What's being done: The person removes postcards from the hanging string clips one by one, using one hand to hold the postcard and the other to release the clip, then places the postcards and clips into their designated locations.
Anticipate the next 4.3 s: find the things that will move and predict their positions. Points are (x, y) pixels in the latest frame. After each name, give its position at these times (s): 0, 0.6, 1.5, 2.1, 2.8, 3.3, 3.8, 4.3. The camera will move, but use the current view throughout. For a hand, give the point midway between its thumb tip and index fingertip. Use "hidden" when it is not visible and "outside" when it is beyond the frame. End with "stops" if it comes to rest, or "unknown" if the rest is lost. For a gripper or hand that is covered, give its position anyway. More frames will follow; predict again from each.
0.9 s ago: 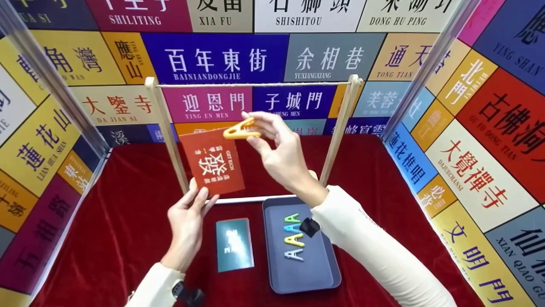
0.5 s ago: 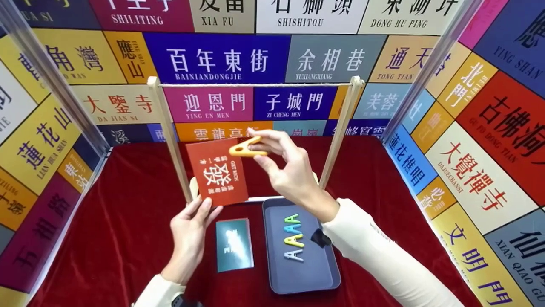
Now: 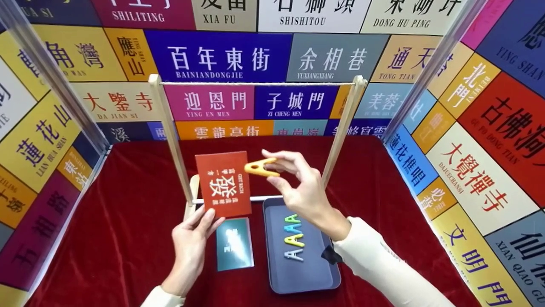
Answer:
red postcard: (224, 185) (228, 205) (229, 220) (225, 225) (227, 234) (228, 239) (230, 244) (232, 245)
orange clothespin: (261, 168) (274, 187) (288, 215) (285, 230) (287, 246) (291, 254) (293, 262) (293, 270)
left hand: (214, 203) (218, 222) (220, 237) (218, 241) (220, 249) (221, 253) (223, 257) (224, 258)
right hand: (274, 163) (286, 182) (298, 208) (296, 223) (297, 241) (301, 248) (303, 256) (303, 264)

